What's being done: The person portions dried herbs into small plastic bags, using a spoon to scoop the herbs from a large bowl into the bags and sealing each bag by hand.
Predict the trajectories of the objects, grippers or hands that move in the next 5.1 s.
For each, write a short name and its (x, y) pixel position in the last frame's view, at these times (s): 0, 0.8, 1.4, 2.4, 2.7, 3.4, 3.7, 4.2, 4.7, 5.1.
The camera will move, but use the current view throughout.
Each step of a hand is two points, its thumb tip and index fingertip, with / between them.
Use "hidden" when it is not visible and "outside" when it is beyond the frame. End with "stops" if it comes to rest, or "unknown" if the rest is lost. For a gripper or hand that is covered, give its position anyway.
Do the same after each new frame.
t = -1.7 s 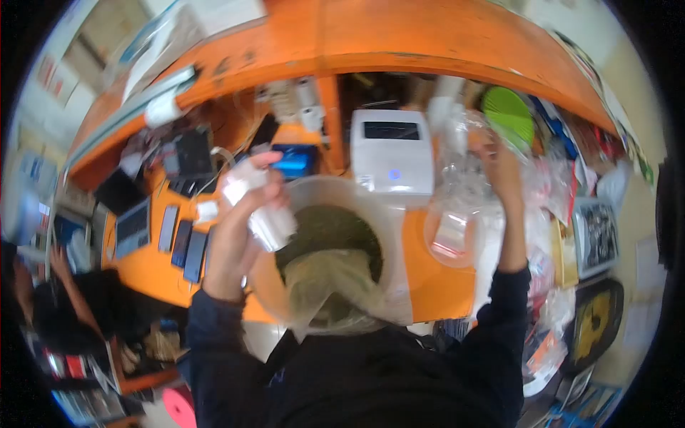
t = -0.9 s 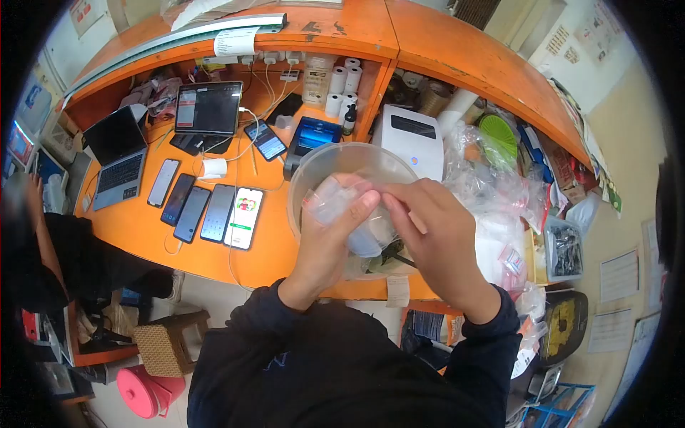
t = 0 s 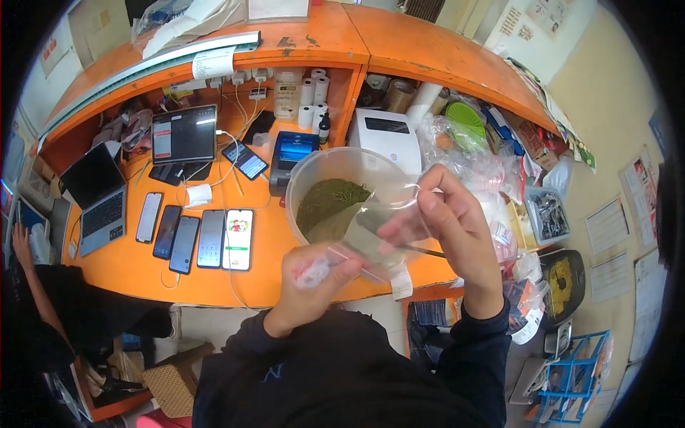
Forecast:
black long-handled spoon: (415, 249) (415, 249) (415, 249) (405, 256) (402, 253) (435, 245) (438, 216) (427, 207) (417, 250) (417, 250)
rolled bundle of small zip bags: (312, 272) (307, 343) (346, 331) (337, 281) (325, 281) (341, 234) (358, 214) (349, 205) (365, 214) (347, 213)
small clear zip bag: (380, 230) (336, 301) (344, 313) (327, 297) (320, 295) (349, 240) (373, 223) (368, 213) (384, 208) (385, 211)
left hand: (358, 267)/(360, 265) (336, 313)/(324, 317) (363, 317)/(377, 295) (374, 299)/(334, 248) (368, 302)/(329, 245) (382, 248)/(365, 201) (399, 235)/(384, 191) (396, 222)/(377, 181) (404, 219)/(386, 171) (384, 208)/(378, 193)
right hand: (428, 192)/(419, 203) (347, 311)/(354, 301) (377, 319)/(380, 273) (431, 260)/(428, 254) (420, 241)/(422, 245) (465, 237)/(463, 232) (470, 214)/(470, 205) (471, 212)/(466, 193) (420, 212)/(423, 187) (411, 210)/(409, 199)

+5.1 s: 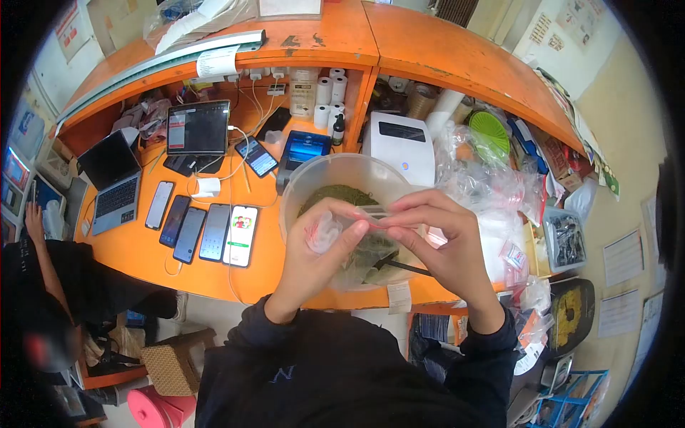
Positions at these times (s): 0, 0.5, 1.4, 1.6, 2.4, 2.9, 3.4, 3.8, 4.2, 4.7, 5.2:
rolled bundle of small zip bags: (323, 232) (354, 281) (380, 217) (354, 232) (317, 233) (285, 261) (301, 311) (315, 301) (331, 326) (340, 328) (339, 344)
small clear zip bag: (374, 230) (403, 258) (451, 206) (483, 165) hidden hidden hidden hidden hidden hidden hidden
small clear zip bag: hidden hidden hidden hidden (345, 220) (359, 218) (336, 269) (359, 263) (357, 289) (361, 280) (344, 285)
left hand: (364, 232)/(361, 213) (389, 249)/(387, 245) (415, 214)/(406, 201) (362, 201)/(351, 194) (324, 216)/(326, 200) (332, 244)/(330, 249) (361, 297)/(340, 289) (355, 276)/(338, 264) (376, 304)/(362, 299) (362, 283)/(354, 296) (365, 312)/(362, 290)
right hand: (392, 237)/(392, 225) (403, 251)/(404, 241) (479, 177)/(476, 174) (503, 141)/(511, 136) (356, 219)/(360, 223) (395, 194)/(399, 186) (354, 314)/(355, 283) (381, 298)/(384, 272) (382, 322)/(382, 301) (382, 281)/(388, 260) (371, 302)/(371, 251)

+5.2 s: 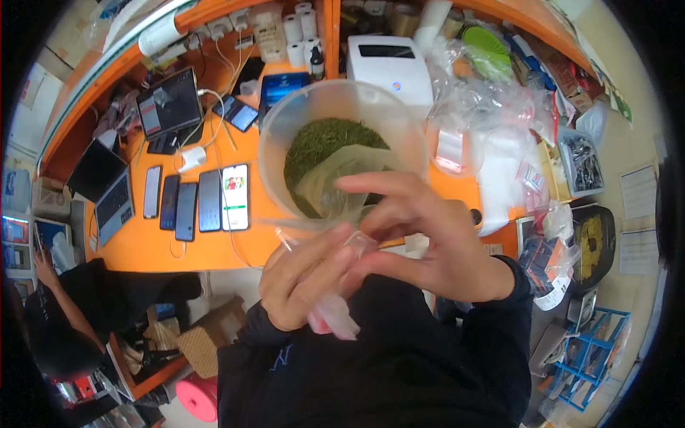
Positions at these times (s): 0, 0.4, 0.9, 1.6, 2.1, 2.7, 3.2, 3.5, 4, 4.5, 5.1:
black long-handled spoon: (474, 216) (410, 202) (409, 197) (419, 199) (451, 198) (429, 156) (448, 195) (439, 197) (424, 202) stops
rolled bundle of small zip bags: (333, 317) (214, 287) (224, 235) (238, 241) (302, 201) (325, 160) (299, 167) (326, 177) (292, 176) (323, 239) (341, 163)
small clear zip bag: (326, 240) (245, 245) (279, 234) (269, 208) (341, 178) (355, 153) (338, 157) (354, 154) (356, 176) (402, 198) (515, 53)
left hand: (365, 267)/(348, 245) (264, 279)/(205, 215) (264, 231)/(202, 184) (297, 235)/(221, 175) (361, 209)/(306, 129) (369, 175)/(321, 99) (355, 177)/(288, 102) (376, 183)/(313, 102) (337, 165)/(338, 154) (367, 189)/(362, 184) (375, 142)/(362, 134)
right hand: (366, 258)/(352, 189) (425, 219)/(434, 209) (433, 214)/(441, 214) (442, 201)/(444, 204) (487, 199)/(486, 201) (473, 172)/(480, 156) (479, 212)/(483, 191) (367, 188)/(358, 154) (390, 175)/(385, 150) (418, 191)/(449, 142) (541, 51)/(552, 41)

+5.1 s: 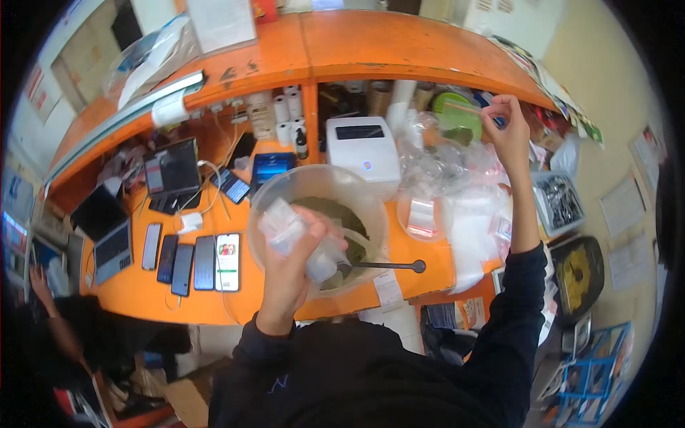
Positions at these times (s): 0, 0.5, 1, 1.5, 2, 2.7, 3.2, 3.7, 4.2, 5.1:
black long-handled spoon: (380, 265) (380, 265) (380, 265) hidden hidden (373, 259) (366, 254) (378, 259) (352, 273) (385, 268)
rolled bundle of small zip bags: (300, 240) (260, 245) (263, 274) (287, 315) (304, 328) (199, 290) (223, 274) (222, 275) (234, 271) (247, 269)
small clear zip bag: hidden (297, 232) (306, 231) (295, 265) (290, 254) (224, 270) (245, 256) (242, 258) (253, 254) (270, 252)
left hand: (322, 225)/(315, 219) (283, 229)/(276, 231) (297, 249)/(288, 258) (331, 289)/(306, 293) (328, 287)/(321, 276) (241, 292)/(177, 243) (268, 272)/(201, 229) (268, 273)/(207, 233) (281, 271)/(217, 227) (298, 274)/(238, 222)
right hand: (484, 115)/(494, 101) (314, 232)/(320, 223) (318, 224)/(332, 178) (327, 289)/(334, 278) (335, 249)/(315, 221) (402, 280)/(401, 268) (395, 271)/(386, 262) (400, 260)/(400, 261) (370, 280)/(368, 274) (409, 268)/(411, 267)

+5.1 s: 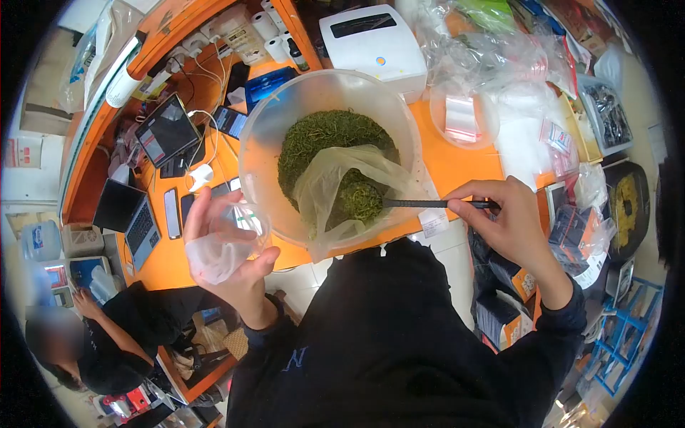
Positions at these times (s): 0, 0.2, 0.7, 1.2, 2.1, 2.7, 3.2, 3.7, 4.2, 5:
black long-handled spoon: (420, 203) (420, 199) (427, 195) (439, 156) (373, 159) (418, 209) stops
rolled bundle of small zip bags: (217, 257) (223, 253) (236, 252) (258, 208) (231, 187) (233, 179) (222, 184) (238, 212) (238, 239) (214, 202)
small clear zip bag: (244, 223) (258, 223) (269, 226) (295, 200) (258, 175) (263, 165) (254, 168) (285, 182) (307, 198) hidden
left hand: (285, 248)/(198, 191) (299, 246)/(206, 185) (306, 251)/(227, 182) (323, 226)/(245, 142) (290, 194)/(216, 125) (291, 178)/(206, 121) (265, 181)/(236, 135) (257, 176)/(256, 171) (265, 189)/(261, 184) (195, 176)/(203, 150)
right hand: (454, 206)/(456, 201) (453, 203)/(457, 199) (461, 198)/(461, 194) (485, 179)/(485, 163) (480, 245)/(400, 195) (439, 233)/(442, 207) (276, 161)/(277, 145) (262, 187)/(242, 141) (372, 156)/(366, 116) (258, 178)/(261, 146)

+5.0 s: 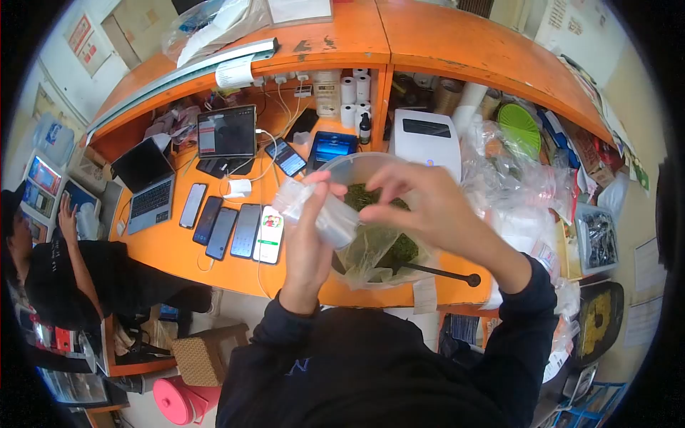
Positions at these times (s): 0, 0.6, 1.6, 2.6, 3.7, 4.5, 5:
black long-handled spoon: (432, 271) (432, 271) (432, 271) (432, 271) (432, 271) (427, 268) (417, 272)
rolled bundle of small zip bags: (316, 212) (315, 222) (301, 229) (298, 262) (309, 291) (279, 279) (284, 235)
small clear zip bag: hidden (336, 194) (343, 205) (314, 240) (322, 233) (321, 247) (299, 249)
left hand: (317, 187)/(322, 173) (317, 200)/(321, 181) (312, 204)/(298, 204) (337, 242)/(329, 256) (358, 251)/(336, 255) (339, 292)/(271, 214) (253, 242)/(286, 187)
right hand: (372, 210)/(377, 193) (357, 184)/(363, 181) (365, 176)/(358, 175) (337, 280)/(340, 252) (363, 270)/(345, 228) (441, 259)/(456, 241) (449, 275)/(451, 262)

